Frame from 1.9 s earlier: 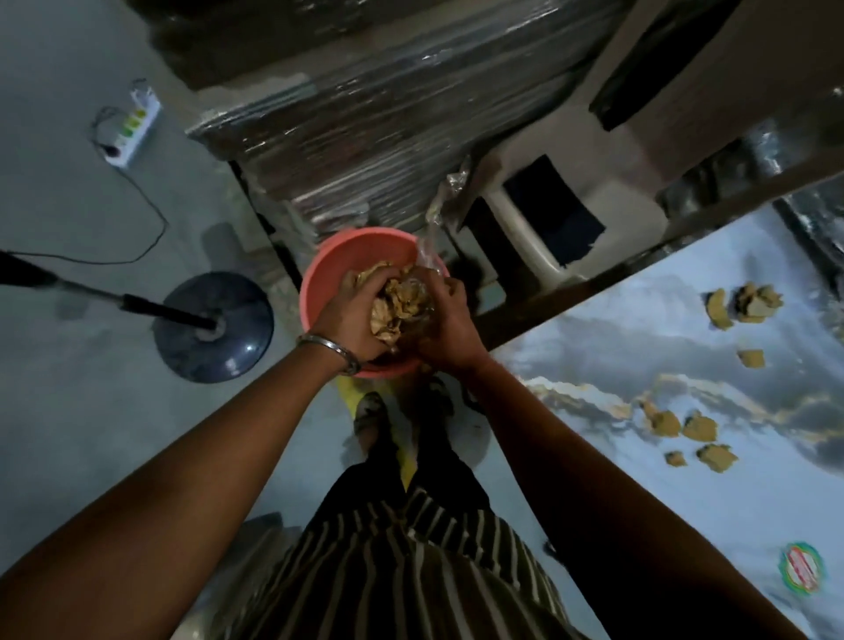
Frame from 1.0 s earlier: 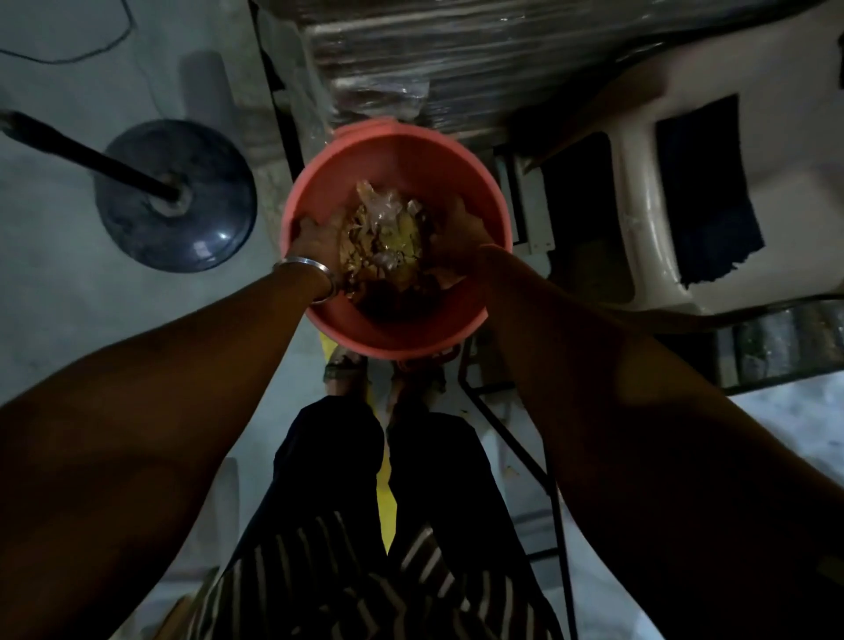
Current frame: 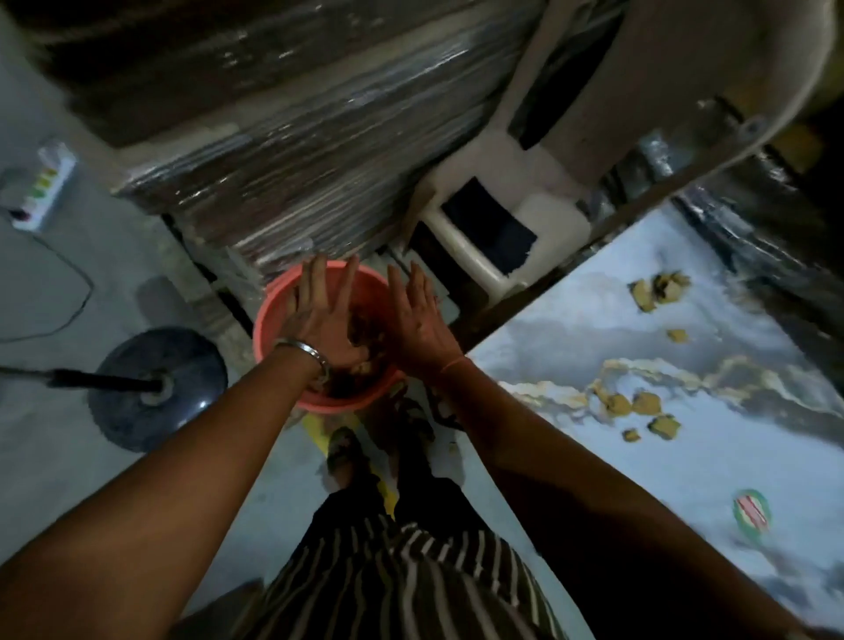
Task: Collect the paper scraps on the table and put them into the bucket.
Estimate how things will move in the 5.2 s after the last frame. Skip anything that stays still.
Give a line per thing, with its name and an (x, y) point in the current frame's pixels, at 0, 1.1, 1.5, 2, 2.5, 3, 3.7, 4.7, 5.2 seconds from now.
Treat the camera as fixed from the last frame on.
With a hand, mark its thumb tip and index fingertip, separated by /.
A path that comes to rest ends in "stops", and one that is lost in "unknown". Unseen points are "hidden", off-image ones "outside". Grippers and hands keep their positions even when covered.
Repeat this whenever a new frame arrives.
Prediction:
bunch of brown cardboard scraps: (649, 376) (670, 410) (683, 362) (662, 333) (663, 382) (654, 425) (600, 412) (567, 426) (522, 404)
left hand: (375, 348)/(350, 254) (620, 494)/(605, 417) (616, 415)/(618, 356) (672, 288)/(664, 247) (680, 364)/(678, 353) (650, 414)/(645, 327) (613, 468)/(618, 372) (612, 426)/(609, 412) (588, 407)/(573, 403)
right hand: (375, 333)/(398, 269) (627, 439)/(679, 434) (640, 387)/(691, 380) (701, 344)/(733, 336) (675, 380)/(695, 364) (703, 434)/(718, 424) (607, 439)/(647, 373) (619, 443)/(614, 425) (578, 433)/(576, 417)

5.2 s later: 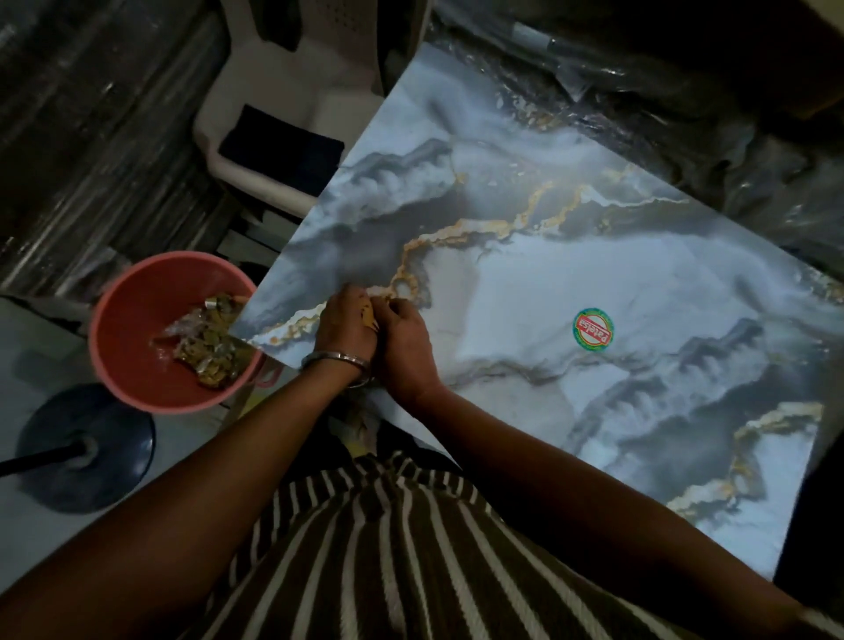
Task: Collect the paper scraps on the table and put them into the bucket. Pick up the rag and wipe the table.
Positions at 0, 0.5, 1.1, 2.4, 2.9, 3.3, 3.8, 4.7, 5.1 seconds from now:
bunch of brown cardboard scraps: (371, 321) (242, 338) (182, 330) (216, 354) stops
dark folded rag: (281, 149) (281, 149) (281, 149) (281, 149) (281, 149) (284, 147) (268, 172) (373, 91) (394, 245)
left hand: (369, 301)/(362, 303) (172, 340)/(176, 325) (94, 350)/(99, 327) (190, 221)/(142, 133) (210, 190)/(200, 123) (250, 203)/(261, 130) (226, 176)/(243, 170) (316, 70)/(343, 61) (334, 260)/(360, 243)
right hand: (363, 331)/(369, 315) (212, 354)/(197, 330) (102, 350)/(108, 331) (184, 190)/(223, 129) (276, 180)/(299, 130) (258, 198)/(295, 139) (276, 192)/(283, 172) (410, 110)/(398, 87) (410, 305)/(413, 274)

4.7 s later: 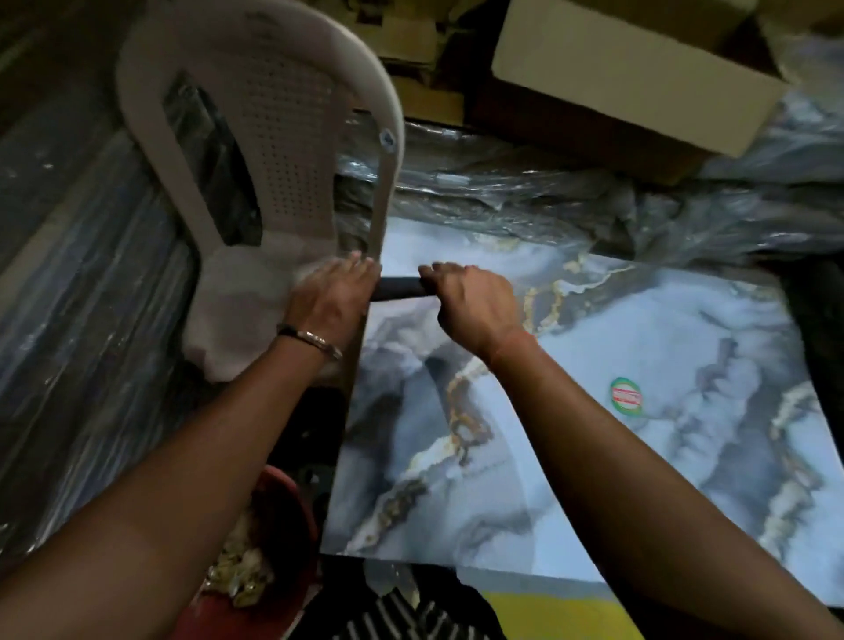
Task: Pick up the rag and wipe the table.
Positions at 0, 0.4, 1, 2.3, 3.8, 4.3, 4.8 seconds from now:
dark folded rag: (398, 286) (436, 393) (420, 401) (424, 249) (446, 443) (485, 265) (490, 292)
left hand: (358, 292)/(369, 273) (394, 431)/(404, 403) (398, 445)/(406, 386) (401, 278)/(413, 239) (427, 479)/(433, 429) (470, 287)/(477, 251) (479, 321)/(482, 281)
right hand: (449, 299)/(428, 282) (479, 445)/(464, 412) (447, 448)/(428, 389) (442, 280)/(428, 247) (469, 494)/(455, 434) (505, 290)/(493, 258) (517, 325)/(499, 289)

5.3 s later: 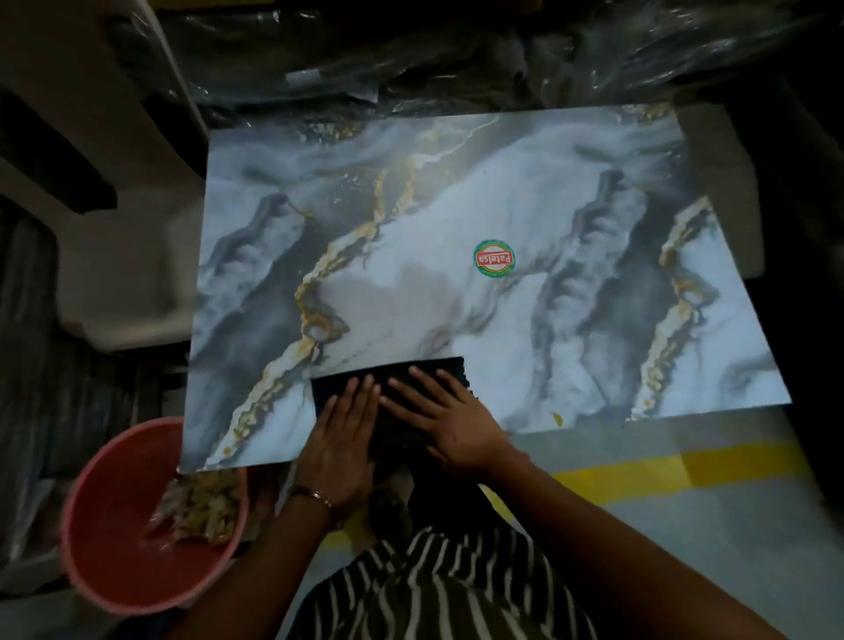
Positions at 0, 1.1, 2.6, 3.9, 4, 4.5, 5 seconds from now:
dark folded rag: (389, 402) (439, 121) (522, 323) (552, 255) (565, 295) (591, 385) (586, 327)
left hand: (372, 460)/(370, 395) (423, 152)/(423, 116) (507, 364)/(503, 310) (544, 282)/(528, 243) (557, 327)/(541, 284) (574, 425)/(570, 372) (571, 366)/(565, 316)
right hand: (414, 449)/(391, 394) (457, 140)/(438, 114) (549, 360)/(528, 310) (573, 276)/(556, 242) (589, 324)/(569, 286) (621, 424)/(597, 382) (612, 363)/(593, 318)

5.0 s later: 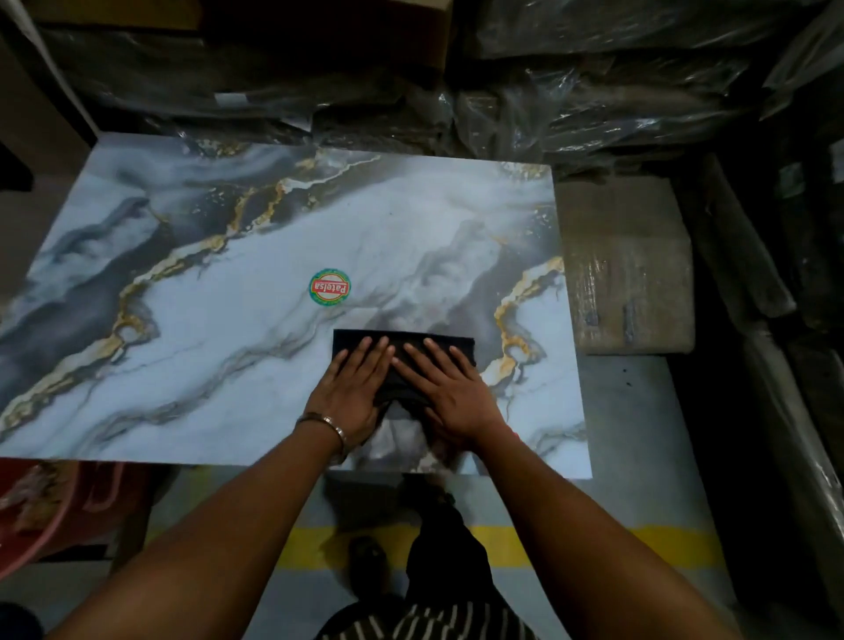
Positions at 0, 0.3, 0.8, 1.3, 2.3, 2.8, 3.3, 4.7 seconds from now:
dark folded rag: (400, 367) (428, 259) (448, 168) (460, 292) (485, 379) (513, 208) (512, 179) (492, 365)
left hand: (379, 404)/(383, 352) (413, 288)/(415, 248) (438, 189)/(437, 158) (449, 318)/(444, 279) (464, 418)/(464, 373) (502, 234)/(501, 196) (504, 202)/(502, 167) (472, 407)/(469, 366)
right hand: (421, 407)/(402, 358) (444, 288)/(432, 251) (459, 185)/(450, 162) (478, 319)/(465, 282) (505, 418)/(491, 369) (528, 230)/(516, 202) (523, 202)/(515, 173) (521, 411)/(497, 357)

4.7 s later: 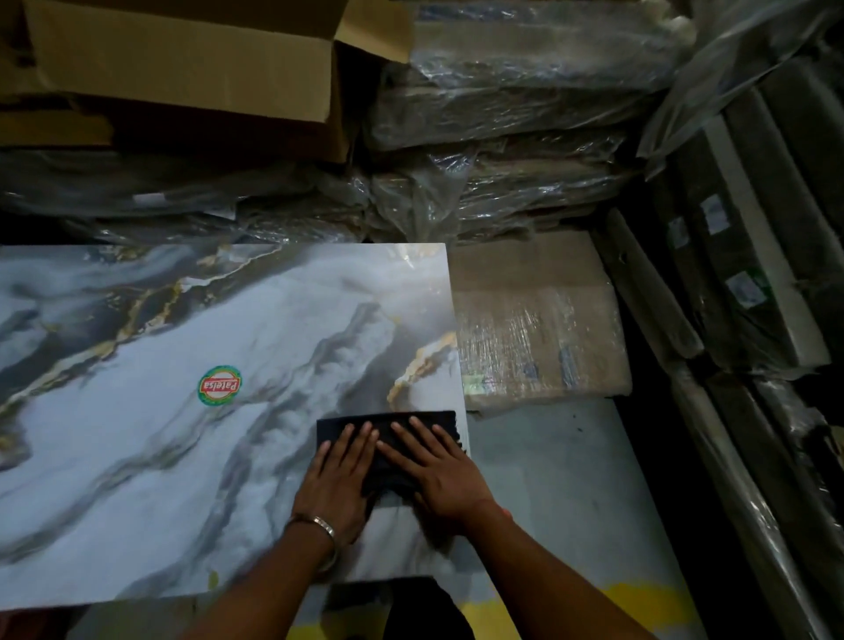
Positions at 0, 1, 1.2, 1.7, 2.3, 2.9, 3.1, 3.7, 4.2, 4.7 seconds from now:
dark folded rag: (385, 451) (336, 283) (327, 345) (269, 515) (242, 413) (235, 257) (235, 256) (175, 424) (74, 611) outside
left hand: (362, 502)/(366, 454) (326, 306)/(324, 274) (312, 375)/(311, 339) (241, 573)/(254, 505) (220, 454)/(231, 408) (223, 280)/(225, 247) (221, 277)/(225, 245) (151, 468)/(163, 413) outside/(65, 606) outside
right hand: (415, 498)/(386, 444) (348, 307)/(337, 276) (341, 374)/(327, 336) (287, 567)/(266, 503) (259, 454)/(239, 403) (244, 278)/(235, 251) (247, 279)/(235, 247) (182, 464)/(176, 421) outside/(68, 612) outside

